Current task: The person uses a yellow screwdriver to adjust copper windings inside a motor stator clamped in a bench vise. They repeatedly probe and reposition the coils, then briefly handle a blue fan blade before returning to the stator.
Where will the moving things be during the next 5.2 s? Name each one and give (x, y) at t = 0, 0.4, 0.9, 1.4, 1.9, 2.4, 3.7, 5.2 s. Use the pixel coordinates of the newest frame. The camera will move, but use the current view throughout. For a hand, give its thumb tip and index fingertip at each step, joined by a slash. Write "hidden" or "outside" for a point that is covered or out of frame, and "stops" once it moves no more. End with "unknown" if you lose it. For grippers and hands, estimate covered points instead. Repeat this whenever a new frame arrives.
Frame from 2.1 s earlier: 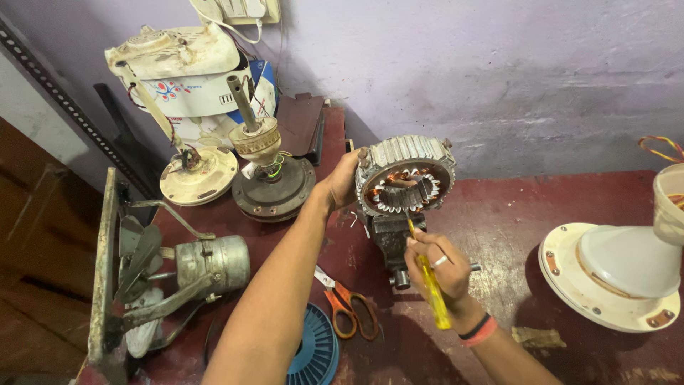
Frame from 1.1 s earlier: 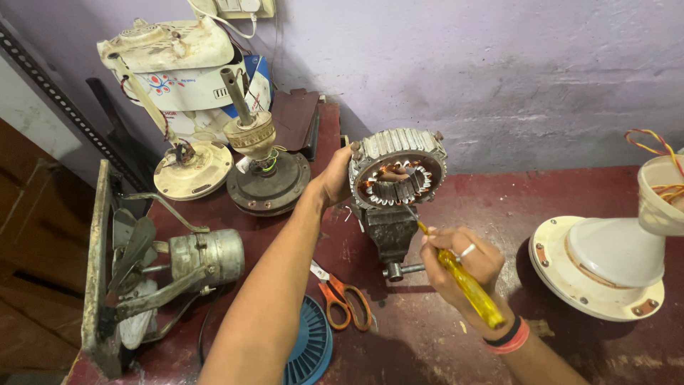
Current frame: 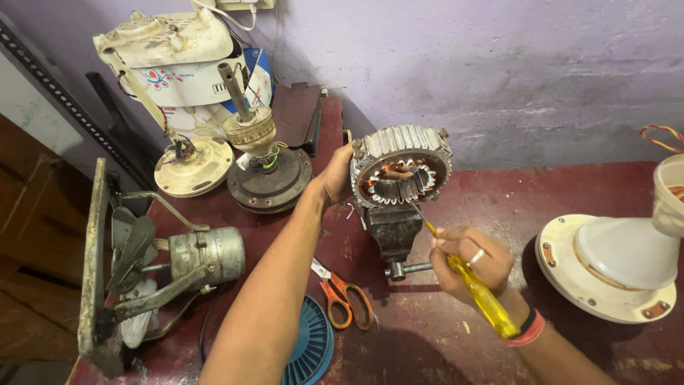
yellow-handled screwdriver: (461, 267) (463, 256) (466, 267) (468, 266) (471, 274) (471, 267) (472, 266) (486, 301)
left hand: (364, 140)/(392, 148) (361, 139)/(392, 149) (359, 139)/(387, 149) (362, 138)/(390, 149) (361, 138)/(397, 156) (361, 137)/(398, 154) (362, 140)/(397, 156) (405, 220)/(407, 211)
right hand: (436, 240)/(445, 244) (440, 232)/(446, 237) (439, 238)/(448, 244) (444, 242)/(454, 248) (444, 248)/(458, 258) (448, 240)/(455, 248) (449, 238)/(459, 247) (470, 292)/(486, 295)

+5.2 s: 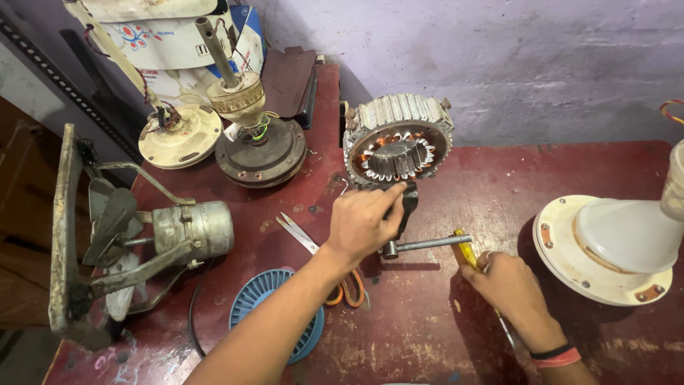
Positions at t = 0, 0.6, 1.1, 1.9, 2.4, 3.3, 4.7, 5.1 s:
yellow-handled screwdriver: (481, 280) (465, 288) stops
thin translucent insulation strip: hidden hidden hidden hidden hidden hidden (434, 252) (431, 220)
left hand: (401, 197)/(405, 187) (394, 194)/(402, 180) (391, 193)/(399, 183) (396, 193)/(403, 182) (398, 198)/(408, 184) (397, 207)/(404, 191) (421, 208)/(428, 186) (417, 197)/(414, 189)
right hand: (465, 271)/(481, 275) (435, 192)/(449, 120) (409, 186)/(408, 146) (413, 180)/(410, 143) (415, 185)/(410, 143) (423, 250)/(438, 223) (439, 266)/(442, 268) (441, 214)/(446, 204)

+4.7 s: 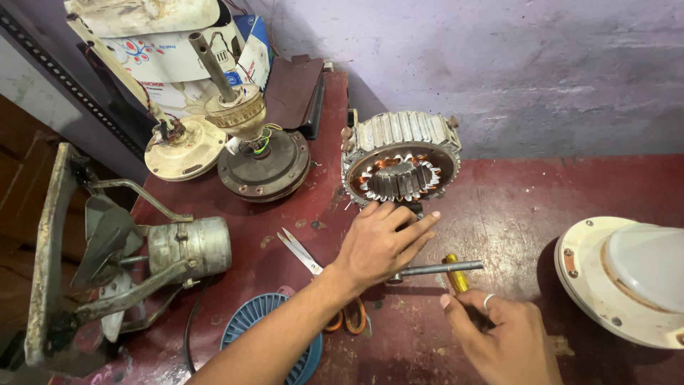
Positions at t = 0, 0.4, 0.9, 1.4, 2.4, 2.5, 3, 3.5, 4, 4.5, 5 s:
thin translucent insulation strip: (445, 284) (441, 251) (435, 200) (411, 200) (401, 180) (403, 179) (435, 232) (420, 201) (400, 197) (403, 198) (408, 200)
left hand: (429, 238)/(438, 214) (425, 226)/(423, 216) (406, 212)/(397, 211) (403, 207)/(388, 216) (351, 119)/(383, 132) (352, 122)/(381, 128) (351, 125)/(378, 132) (352, 124)/(375, 134) (351, 126)/(378, 133) (352, 126)/(380, 135) (276, 102)/(279, 116)
right hand: (449, 302)/(453, 303) (452, 249)/(458, 236) (437, 205)/(451, 196) (418, 211)/(420, 198) (403, 190)/(408, 187) (404, 189)/(412, 186) (426, 227)/(432, 218) (421, 216)/(424, 199) (400, 211)/(404, 201) (405, 208)/(411, 203) (414, 204)/(419, 204)

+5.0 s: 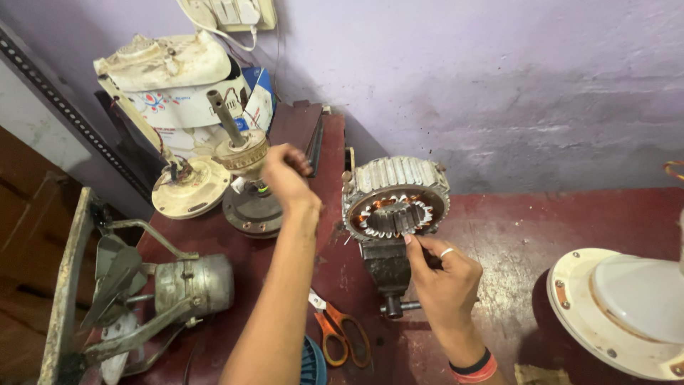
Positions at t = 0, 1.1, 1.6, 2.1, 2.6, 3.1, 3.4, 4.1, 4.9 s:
thin translucent insulation strip: (405, 232) (415, 245) (409, 227) (410, 221) hidden hidden hidden hidden hidden
left hand: (285, 145)/(287, 158) (411, 236)/(405, 234) (411, 235)/(405, 236) (413, 234)/(409, 244) (422, 244)/(414, 235) (421, 248)/(413, 234) (420, 249)/(419, 236) (417, 245)/(409, 232) (413, 241)/(410, 231)
right hand: (411, 236)/(416, 235) (414, 260)/(420, 249) (443, 165)/(432, 170) (416, 175)/(401, 169) (421, 174)/(403, 165) (439, 176)/(409, 162) (434, 177)/(409, 160) (423, 170)/(406, 160) (426, 165)/(413, 164)

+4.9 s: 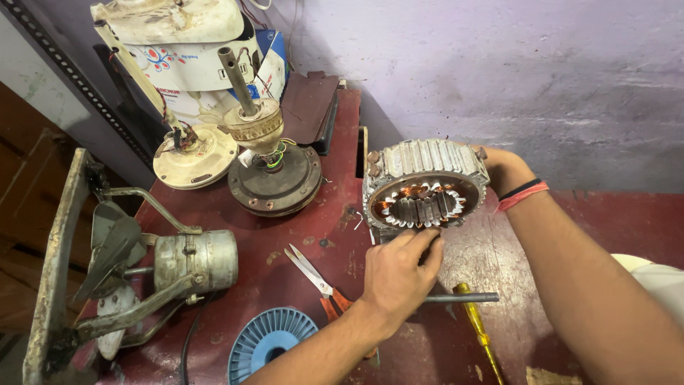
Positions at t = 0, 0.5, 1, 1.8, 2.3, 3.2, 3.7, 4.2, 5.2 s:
left hand: (440, 242)/(437, 231) (440, 242)/(437, 231) (443, 243)/(437, 232) (439, 241)/(435, 235) (443, 242)/(437, 229) (424, 245)/(424, 214) (429, 233)/(425, 217) (430, 232)/(420, 203) (437, 242)/(426, 196)
right hand: (450, 157)/(434, 154) (487, 165)/(456, 158) (441, 224)/(440, 185) (445, 229)/(440, 186) (443, 225)/(440, 189) (437, 240)/(439, 239) (442, 233)/(443, 230) (442, 225)/(449, 223) (451, 226)/(455, 227)

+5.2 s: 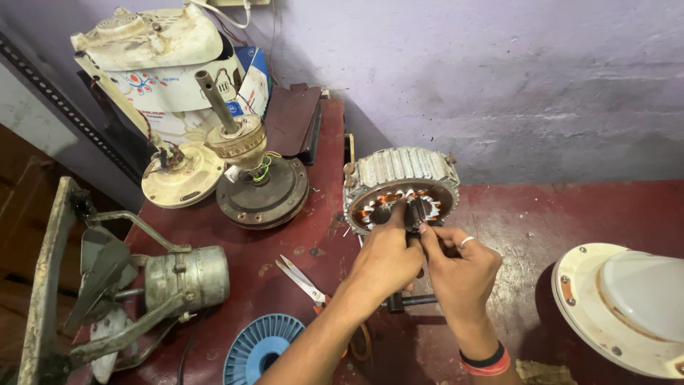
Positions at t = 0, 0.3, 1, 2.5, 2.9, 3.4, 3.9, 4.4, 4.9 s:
left hand: (412, 242)/(401, 198) (417, 238)/(405, 197) (415, 242)/(402, 196) (403, 243)/(398, 228) (397, 234)/(393, 214) (394, 235)/(394, 226) (396, 237)/(400, 227) (400, 245)/(406, 234) (404, 248)/(410, 236)
right hand: (426, 227)/(430, 227) (425, 225)/(428, 224) (424, 235)/(421, 238) (420, 230)/(419, 233) (419, 232)/(420, 236) (465, 157)/(454, 163) (418, 166)/(406, 166) (413, 157)/(404, 163) (426, 169)/(416, 169)

